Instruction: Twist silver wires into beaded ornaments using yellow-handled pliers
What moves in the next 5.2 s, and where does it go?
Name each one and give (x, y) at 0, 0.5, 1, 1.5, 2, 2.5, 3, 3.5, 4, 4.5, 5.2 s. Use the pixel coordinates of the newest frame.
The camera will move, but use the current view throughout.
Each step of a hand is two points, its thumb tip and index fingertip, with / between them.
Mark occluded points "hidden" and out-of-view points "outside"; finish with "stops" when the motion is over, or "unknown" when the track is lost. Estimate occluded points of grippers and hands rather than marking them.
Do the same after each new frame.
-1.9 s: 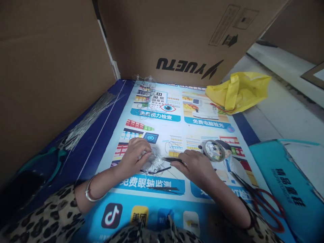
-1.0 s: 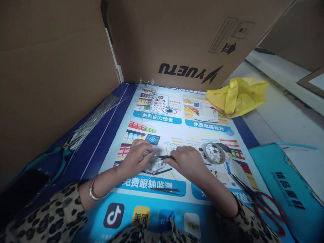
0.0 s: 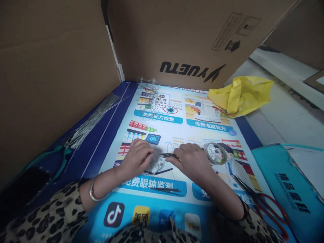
yellow-handled pliers: (171, 156) (167, 156) (166, 155) (167, 157) (166, 156) (165, 156) (164, 156) stops

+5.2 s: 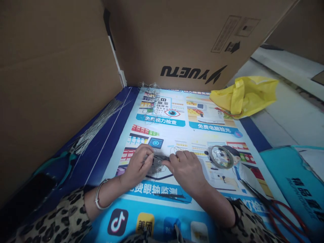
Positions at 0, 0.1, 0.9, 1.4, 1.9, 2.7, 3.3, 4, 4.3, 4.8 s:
yellow-handled pliers: (165, 159) (165, 159) (165, 157) (171, 155) (167, 158) (165, 158) (166, 158) (176, 184) (175, 182) (184, 156)
left hand: (152, 154)/(153, 159) (152, 154)/(153, 159) (151, 154)/(153, 158) (151, 153)/(153, 157) (152, 154)/(153, 158) (152, 155)/(153, 159) (153, 155)/(154, 159) (153, 152)/(153, 156) (153, 152)/(153, 154) (152, 151)/(153, 151)
right hand: (164, 162)/(174, 162) (164, 162)/(173, 162) (165, 162)/(173, 161) (170, 157)/(176, 158) (165, 162)/(174, 162) (164, 161)/(174, 163) (165, 161)/(173, 162) (183, 187)/(183, 185) (187, 184)/(183, 183) (185, 159)/(185, 159)

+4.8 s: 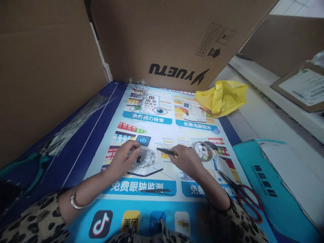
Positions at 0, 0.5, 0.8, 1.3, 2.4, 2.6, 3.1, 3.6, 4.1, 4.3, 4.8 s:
yellow-handled pliers: (170, 153) (166, 149) (173, 146) (166, 152) (177, 149) (182, 147) (172, 147) (173, 142) (170, 149) (169, 149) (165, 147)
short silver wire piece: hidden hidden hidden hidden hidden hidden hidden (144, 129) (152, 143) (152, 145) (152, 142)
left hand: (139, 149)/(140, 149) (139, 149)/(140, 148) (139, 149)/(140, 148) (139, 149)/(140, 148) (133, 147)/(136, 144) (132, 148)/(135, 145) (158, 142)/(159, 148) (142, 124)/(139, 134) (149, 129)/(144, 137) (149, 129)/(145, 138) (150, 130)/(150, 137)
right hand: (171, 155)/(171, 155) (170, 152)/(170, 151) (174, 149)/(173, 150) (171, 154)/(171, 153) (182, 152)/(180, 150) (181, 151)/(180, 153) (169, 150)/(168, 153) (174, 137)/(176, 136) (172, 141)/(172, 138) (170, 141)/(172, 138) (169, 141)/(169, 139)

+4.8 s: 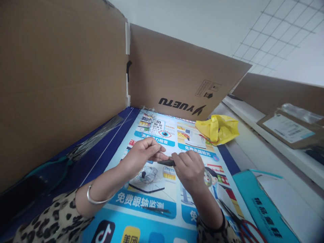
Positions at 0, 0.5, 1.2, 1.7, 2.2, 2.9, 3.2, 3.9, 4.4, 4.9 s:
yellow-handled pliers: (170, 163) (169, 166) (171, 161) (167, 167) (166, 167) (165, 165) (164, 167) (164, 170) (178, 167) (170, 164)
short silver wire piece: (160, 156) (161, 153) (161, 148) (163, 153) (163, 156) (163, 153) (164, 158) (165, 159) (166, 159) (162, 161)
left hand: (162, 146)/(160, 151) (163, 155)/(165, 160) (160, 144)/(156, 150) (163, 150)/(159, 155) (163, 151)/(159, 156) (163, 148)/(157, 155) (161, 153)/(160, 158) (163, 160)/(161, 165) (158, 158)/(157, 162) (159, 158)/(158, 161)
right hand: (173, 157)/(173, 156) (170, 167)/(173, 172) (174, 157)/(175, 154) (168, 161)/(170, 158) (168, 161)/(169, 158) (169, 161)/(169, 161) (170, 166)/(169, 170) (167, 171)/(169, 174) (169, 167)/(168, 164) (162, 165)/(163, 167)

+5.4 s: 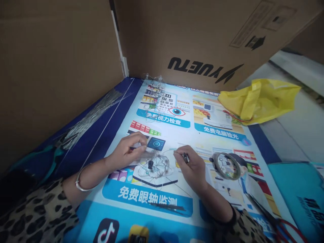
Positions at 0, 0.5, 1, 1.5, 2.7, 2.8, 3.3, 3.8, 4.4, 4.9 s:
yellow-handled pliers: (186, 158) (182, 162) (179, 166) (172, 171) (174, 168) (174, 168) (186, 159) (190, 152) (186, 156) (172, 165)
short silver wire piece: (171, 151) (167, 156) (163, 158) hidden hidden hidden hidden hidden hidden hidden
left hand: (145, 147)/(145, 150) (153, 158)/(153, 157) (155, 159)/(154, 166) (155, 159)/(154, 166) (159, 161)/(162, 159) (159, 161)/(162, 159) (160, 159)/(161, 161) (159, 157)/(158, 159) stops
right hand: (177, 155)/(176, 157) (175, 159)/(172, 159) (173, 162)/(168, 162) (168, 163)/(164, 164) (166, 164)/(163, 164) (166, 165)/(163, 164) (176, 157)/(173, 155) (187, 154)/(179, 145) (182, 157)/(178, 152) (167, 170)/(173, 161)

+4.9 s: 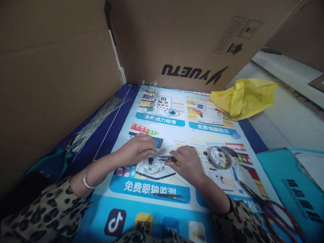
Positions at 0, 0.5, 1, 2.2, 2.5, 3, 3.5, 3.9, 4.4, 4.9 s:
yellow-handled pliers: (170, 159) (175, 153) (164, 157) stops
left hand: (156, 152)/(156, 154) (154, 149)/(153, 152) (152, 149)/(152, 152) (150, 152)/(151, 156) (151, 152)/(151, 155) (150, 151)/(150, 154) (151, 148)/(148, 152) (151, 150)/(150, 154) (150, 152)/(151, 156) (150, 152)/(152, 156)
right hand: (166, 164)/(171, 155) (171, 158)/(173, 150) (162, 161)/(169, 155) (161, 159)/(168, 152) (160, 161)/(167, 153) stops

